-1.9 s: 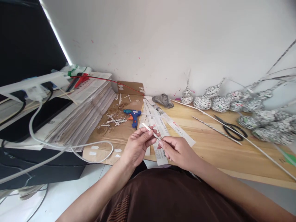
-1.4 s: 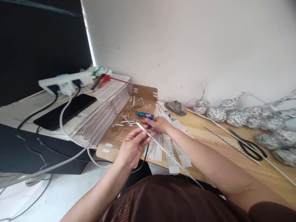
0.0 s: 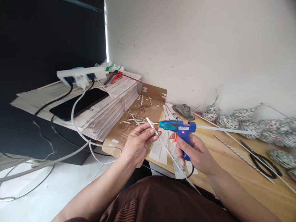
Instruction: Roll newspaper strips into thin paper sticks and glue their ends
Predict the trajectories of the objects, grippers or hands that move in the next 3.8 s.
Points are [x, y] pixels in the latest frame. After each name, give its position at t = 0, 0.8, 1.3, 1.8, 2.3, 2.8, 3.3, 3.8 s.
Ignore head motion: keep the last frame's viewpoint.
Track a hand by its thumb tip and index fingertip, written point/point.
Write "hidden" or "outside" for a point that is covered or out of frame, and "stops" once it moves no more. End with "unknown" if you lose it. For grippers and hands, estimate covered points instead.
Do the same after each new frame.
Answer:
blue hot glue gun: [180, 129] [165, 117] [151, 112] stops
long white rolled paper stick: [173, 158] [172, 157] [173, 154] [185, 161] [197, 172] [203, 167] [200, 157] outside
left hand: [156, 130]/[153, 125] [152, 131]/[150, 128] [153, 132]/[150, 129] [160, 133]/[157, 130] [172, 137]/[169, 135] [177, 131]/[173, 129] [160, 114]/[160, 116] [188, 132]/[184, 136]
right hand: [178, 139]/[176, 143] [165, 117]/[162, 127] [150, 107]/[151, 118] [169, 144]/[168, 152] [184, 155]/[181, 163] [195, 160]/[188, 166] [209, 166]/[201, 174] outside/[283, 130]

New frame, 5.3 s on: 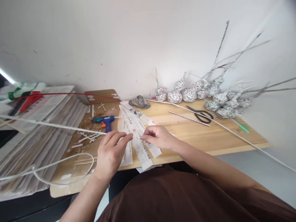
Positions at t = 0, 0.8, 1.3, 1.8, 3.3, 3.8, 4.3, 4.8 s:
blue hot glue gun: [106, 121] [106, 121] [106, 121] [106, 121] [106, 121] [106, 121] [105, 121] [106, 131]
long white rolled paper stick: [67, 128] [40, 127] [1, 136] [10, 137] [169, 108] [147, 121] stops
short print-speckled rolled paper stick: [189, 119] [151, 120] [113, 147] [107, 142] [68, 175] [59, 182] [38, 193] [43, 189]
left hand: [125, 141]/[133, 135] [126, 139]/[130, 137] [115, 140]/[119, 134] [112, 138]/[115, 137] [85, 154]/[93, 148] [82, 162]/[90, 159] [68, 173]/[71, 167] [66, 178]/[68, 172]
right hand: [142, 136]/[145, 138] [151, 119]/[148, 119] [111, 136]/[116, 132] [106, 126]/[109, 130] [139, 121]/[136, 123] [117, 132]/[118, 134] [100, 128]/[104, 127] [102, 144]/[104, 144]

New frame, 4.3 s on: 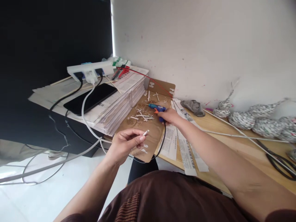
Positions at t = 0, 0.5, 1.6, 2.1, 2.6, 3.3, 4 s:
blue hot glue gun: [160, 110] [176, 121] [190, 152] [187, 151] [187, 150] [164, 110] [165, 113]
long white rolled paper stick: [236, 136] [236, 136] [236, 136] [236, 136] [236, 136] [236, 136] [243, 142]
short print-speckled rolled paper stick: [134, 141] [135, 140] [140, 146] [142, 148] [140, 146] [125, 143] [142, 142]
left hand: [145, 138]/[145, 134] [143, 141]/[143, 137] [150, 149]/[153, 144] [152, 151]/[153, 147] [150, 149]/[150, 145] [140, 144]/[140, 141] [156, 146]/[157, 142]
right hand: [156, 114]/[159, 114] [175, 131]/[174, 131] [187, 166]/[180, 160] [187, 162]/[184, 169] [188, 162]/[181, 159] [163, 107]/[163, 112] [182, 128]/[180, 128]

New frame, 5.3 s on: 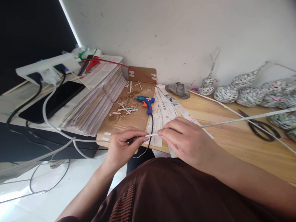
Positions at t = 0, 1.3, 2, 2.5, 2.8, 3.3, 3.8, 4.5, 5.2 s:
long white rolled paper stick: [231, 121] [239, 129] [250, 129] [291, 108] [288, 125] outside outside outside outside
short print-speckled rolled paper stick: [127, 139] [134, 144] [137, 145] [145, 140] [146, 143] [162, 144] [166, 144] [165, 144] [172, 148]
left hand: [147, 139]/[148, 135] [153, 142]/[156, 141] [156, 143]/[156, 144] [162, 141]/[163, 141] [173, 141]/[171, 140] [189, 143]/[188, 142] [193, 147]/[194, 146] [191, 146]/[189, 142] [195, 148]/[196, 148]
right hand: [167, 136]/[161, 138] [165, 141]/[165, 146] [165, 143]/[166, 147] [178, 142]/[173, 141] [185, 145]/[182, 139] [200, 140]/[198, 140] [198, 146]/[195, 143] [197, 146]/[193, 140] [210, 144]/[203, 144]

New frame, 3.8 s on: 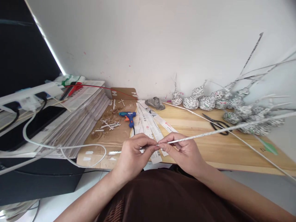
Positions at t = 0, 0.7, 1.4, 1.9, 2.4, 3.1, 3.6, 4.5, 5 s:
long white rolled paper stick: [220, 131] [220, 133] [220, 126] [226, 113] [202, 116] [201, 115] [196, 117] stops
short print-speckled rolled paper stick: [136, 149] [137, 149] [142, 152] hidden [287, 146] [288, 153] [257, 145] [235, 126] [235, 126]
crumpled gray cloth: [155, 103] [155, 103] [155, 103] [155, 103] [155, 103] [155, 103] [155, 103] [158, 105] [159, 107]
left hand: [158, 147]/[159, 146] [158, 146]/[157, 144] [160, 148]/[163, 148] [159, 138]/[158, 139] [131, 138]/[131, 139] [128, 133]/[125, 132] [122, 126]/[122, 127] [153, 108]/[156, 102] [157, 107]/[158, 107]
right hand: [161, 145]/[160, 144] [161, 146]/[159, 142] [167, 142]/[164, 143] [215, 95]/[201, 102] [217, 121]/[217, 124] [222, 124]/[221, 123] [211, 120]/[210, 120] [163, 110]/[160, 110] [161, 110]/[157, 105]

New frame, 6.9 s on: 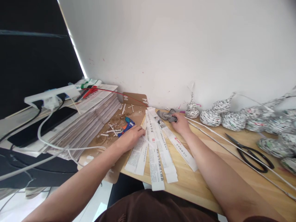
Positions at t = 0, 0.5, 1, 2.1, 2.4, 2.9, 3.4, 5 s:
newspaper strip with red logo: [181, 148] [181, 148] [181, 148] [175, 148] [174, 149] [170, 155] [163, 169] [174, 170]
left hand: [139, 134]/[145, 136] [134, 136]/[140, 138] [142, 135]/[147, 134] [110, 136]/[110, 133] [140, 147]/[142, 151] [160, 144]/[161, 143] [152, 141]/[153, 140] [147, 216]/[144, 215]
right hand: [172, 121]/[170, 116] [172, 121]/[170, 116] [166, 120]/[174, 115] [170, 140]/[173, 138] [168, 138]/[171, 139] [168, 149]/[170, 150] [168, 172]/[165, 165] [186, 129]/[181, 132]

